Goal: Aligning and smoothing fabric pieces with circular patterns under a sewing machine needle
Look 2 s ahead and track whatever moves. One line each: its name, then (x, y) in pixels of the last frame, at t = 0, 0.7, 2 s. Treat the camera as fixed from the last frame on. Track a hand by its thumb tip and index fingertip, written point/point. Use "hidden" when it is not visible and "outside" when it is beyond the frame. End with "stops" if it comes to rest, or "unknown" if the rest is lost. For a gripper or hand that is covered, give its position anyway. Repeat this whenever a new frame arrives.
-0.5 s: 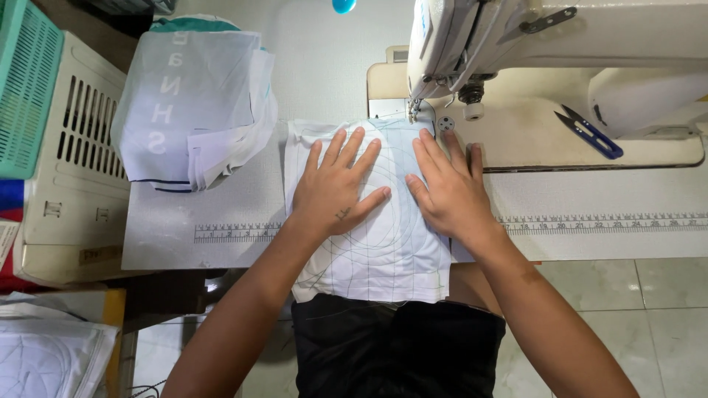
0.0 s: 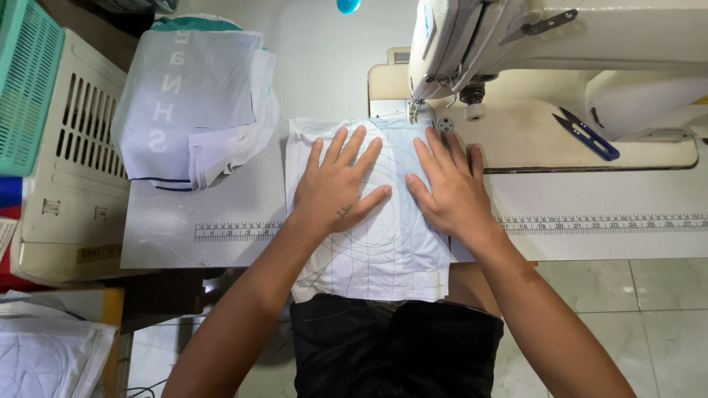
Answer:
white and pale blue fabric piece with circular stitching: (371, 209) (361, 154) (351, 82)
left hand: (391, 186)/(378, 142) (387, 128)/(375, 87) (383, 61)/(373, 22)

